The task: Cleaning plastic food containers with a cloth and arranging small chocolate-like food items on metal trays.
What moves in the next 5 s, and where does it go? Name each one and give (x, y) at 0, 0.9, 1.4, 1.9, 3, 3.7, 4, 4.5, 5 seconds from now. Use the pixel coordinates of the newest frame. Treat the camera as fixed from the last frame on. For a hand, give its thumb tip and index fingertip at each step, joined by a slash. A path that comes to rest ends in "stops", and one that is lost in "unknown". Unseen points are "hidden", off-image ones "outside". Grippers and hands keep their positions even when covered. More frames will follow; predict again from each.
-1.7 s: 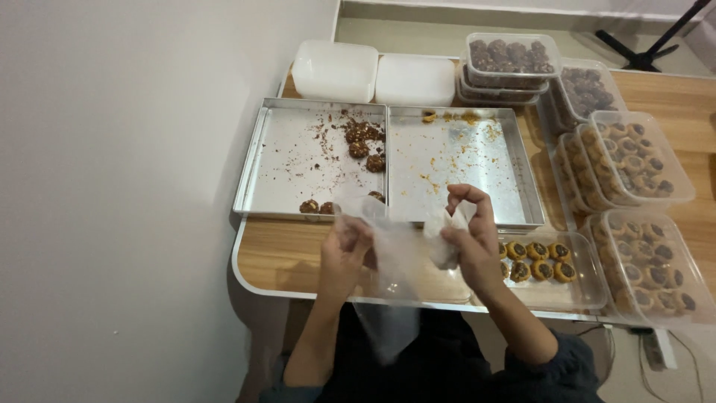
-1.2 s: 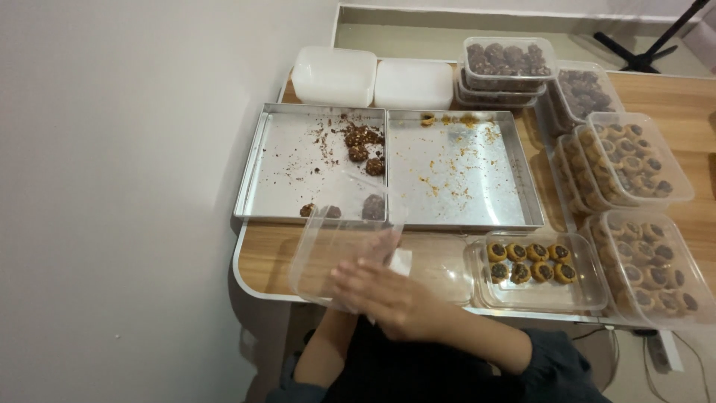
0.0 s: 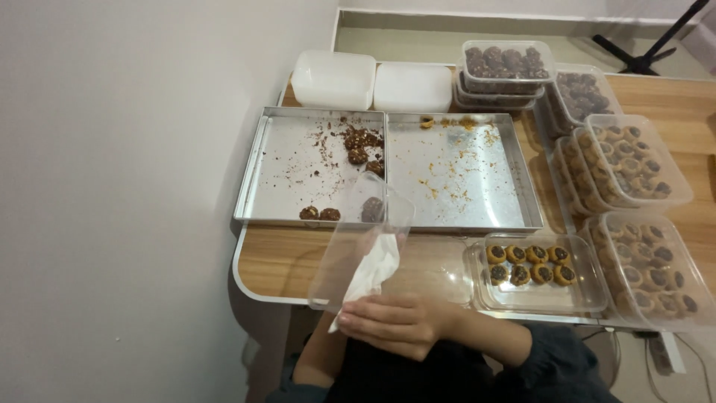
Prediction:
clear plastic container: (360, 246) (385, 282) (385, 276) (306, 259) (298, 270) (303, 270) (297, 277) stops
clear plastic lid: (427, 269) (427, 269) (427, 269) (427, 269) (424, 266) (414, 304) (407, 355) (465, 351) (439, 308)
white wiping tissue: (373, 272) (387, 210) (388, 267) (426, 303) (402, 312) (392, 327) (434, 316) (430, 323) (461, 236)
left hand: (398, 240)/(398, 253) (394, 246)/(383, 245) (357, 243)/(349, 263) (280, 272)/(251, 252) (271, 299)/(226, 272) (255, 284)/(239, 267) (344, 270)/(363, 254) (385, 285)/(399, 259) (392, 288)/(380, 233)
right hand: (359, 332)/(340, 323) (406, 215)/(385, 212) (363, 265)/(356, 248) (431, 275)/(417, 270) (400, 314)/(402, 302) (390, 323)/(398, 323) (394, 358)/(394, 342) (429, 334)/(428, 322) (473, 234)/(463, 216)

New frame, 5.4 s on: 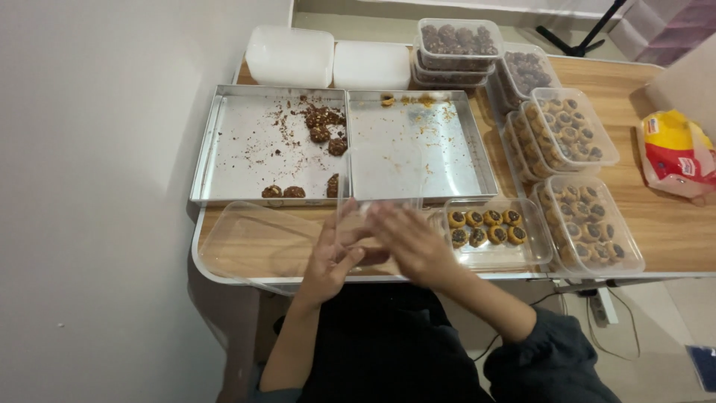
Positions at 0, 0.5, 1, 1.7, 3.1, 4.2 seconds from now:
clear plastic lid: (380, 201) (390, 232) (389, 234) (360, 189) (392, 213) (326, 197)
white wiping tissue: (367, 213) hidden hidden (380, 237) (376, 218) (392, 197)
left hand: (362, 252)/(346, 196) (366, 264)/(364, 209) (363, 267)/(370, 221) (337, 242)/(319, 206) (360, 254)/(352, 217) (311, 238)/(298, 207)
right hand: (390, 242)/(367, 224) (388, 214)/(367, 202) (412, 191)/(396, 176) (375, 268)/(366, 268) (375, 229)/(363, 200) (422, 214)/(402, 204)

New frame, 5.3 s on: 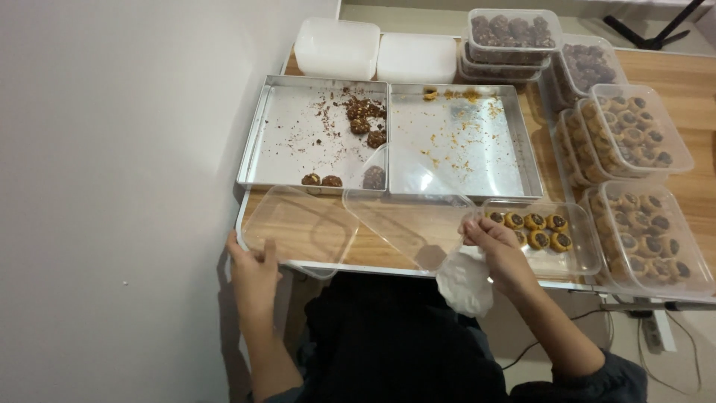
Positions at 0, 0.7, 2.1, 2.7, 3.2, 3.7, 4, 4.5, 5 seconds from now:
clear plastic container: (300, 231) (267, 239) (382, 243) (405, 230) (409, 239) stops
clear plastic lid: (408, 209) (392, 229) (303, 226) stops
white wiping tissue: (464, 282) (447, 282) (481, 228) (696, 160) outside (705, 210) outside outside (687, 235)
left hand: (267, 240)/(235, 232) (227, 273)/(198, 247) (336, 256)/(319, 222) (376, 245)/(352, 216) (374, 268)/(371, 249) (318, 186)/(321, 178) (353, 190)/(355, 183) (498, 199)/(514, 192) (537, 243)/(569, 232)
right hand: (468, 223)/(461, 231) (443, 227)/(438, 236) (492, 171)/(480, 160) (710, 180)/outside outside (713, 217)/outside outside outside (703, 255)/outside

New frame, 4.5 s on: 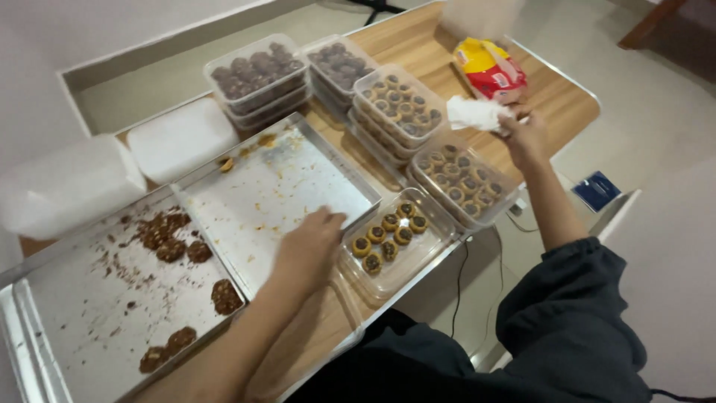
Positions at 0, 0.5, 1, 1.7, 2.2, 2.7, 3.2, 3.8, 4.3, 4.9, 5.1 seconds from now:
clear plastic container: (308, 341) (308, 341) (308, 341) (308, 341) (308, 341) (308, 341) (272, 336) (265, 333) (249, 341) stops
white wiping tissue: (477, 114) (476, 150) (474, 161) stops
chocolate nut ball: (181, 339) (181, 339) (181, 339) (181, 339) (174, 329) (166, 319) (248, 325) (249, 324) (239, 327) (229, 332) (229, 332)
chocolate nut ball: (154, 358) (154, 358) (154, 358) (154, 358) (154, 358) (154, 358) (154, 358) (154, 358) (154, 358) (157, 345) (157, 341)
left hand: (338, 241)/(346, 224) (394, 246)/(408, 221) (238, 280)/(255, 257) (176, 336)/(171, 324) (171, 345)/(172, 315) (183, 335)/(165, 314) (257, 335)/(239, 323) (246, 334)/(242, 328) (242, 334)/(234, 329) (165, 329)/(137, 356) (167, 332)/(138, 353)
right hand: (497, 111)/(511, 110) (493, 158)/(500, 149) (510, 127)/(514, 115) (221, 254)/(212, 248) (218, 259)/(212, 251) (232, 254)/(229, 246) (327, 350)/(311, 332) (331, 330)/(337, 325) (337, 325)/(338, 321) (326, 335)/(323, 317) (326, 333)/(326, 316)

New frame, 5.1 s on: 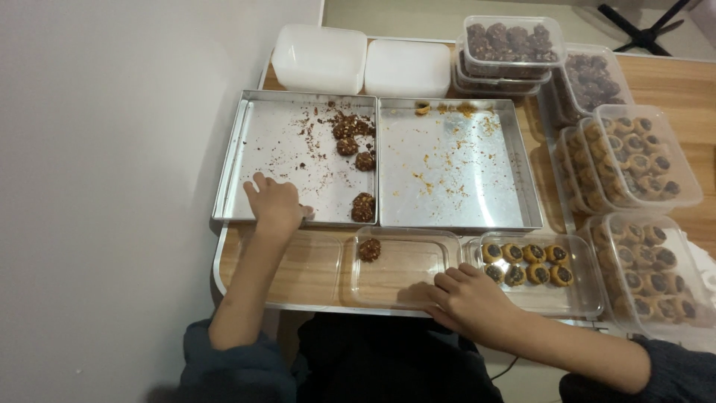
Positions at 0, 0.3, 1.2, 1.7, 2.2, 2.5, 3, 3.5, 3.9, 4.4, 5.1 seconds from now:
chocolate nut ball: (302, 213) (301, 213) (398, 249) (397, 254) (395, 251) (394, 249) stops
chocolate nut ball: (347, 147) (347, 147) (347, 147) (347, 147) (347, 147) (347, 147) (347, 147) (347, 147) (351, 145) (365, 156) (415, 233)
left hand: (313, 212)/(287, 211) (302, 212)/(286, 209) (387, 259)/(392, 233) (385, 244)/(387, 241) (389, 239)/(390, 237) (388, 238)/(388, 240) (329, 172)/(326, 167) (334, 154)/(345, 140) (330, 149)/(348, 146) (362, 170)/(361, 147) (404, 248)/(409, 215)
right hand: (426, 308)/(435, 295) (427, 307)/(434, 295) (405, 261)/(405, 254) (417, 261)/(411, 248) (421, 265)/(416, 254) (422, 266)/(417, 257) (421, 279)/(413, 269) (416, 281)/(413, 275) (426, 278)/(421, 273) (429, 252)/(424, 241) (424, 240)/(424, 238)

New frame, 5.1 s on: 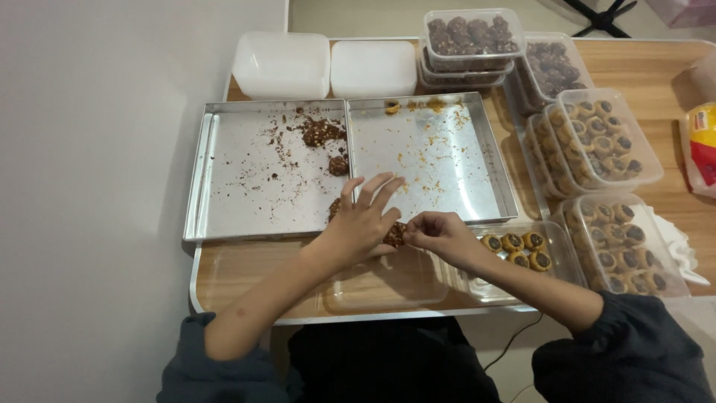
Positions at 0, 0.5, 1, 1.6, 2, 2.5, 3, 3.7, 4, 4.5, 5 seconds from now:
chocolate nut ball: (395, 234) (397, 250) stops
chocolate nut ball: (338, 166) (338, 166) (338, 166) (338, 166) (338, 166) (338, 166) (338, 166) (338, 166) (338, 166) (336, 162) (400, 204)
left hand: (387, 249)/(388, 217) (369, 257)/(374, 237) (381, 265)/(381, 241) (385, 260)/(381, 239) (389, 260)/(381, 240) (388, 262)/(379, 240) (383, 259)/(377, 237) (321, 176)/(323, 153) (336, 179)/(331, 156) (338, 175)/(326, 156) (403, 217)/(388, 195)
right hand: (405, 240)/(405, 237) (408, 253)/(408, 249) (400, 251)/(403, 250) (408, 249)/(407, 244) (411, 250)/(408, 244) (412, 253)/(406, 245) (417, 252)/(410, 242) (424, 251)/(414, 237) (426, 252)/(414, 238) (426, 251)/(416, 234) (417, 237)/(417, 218)

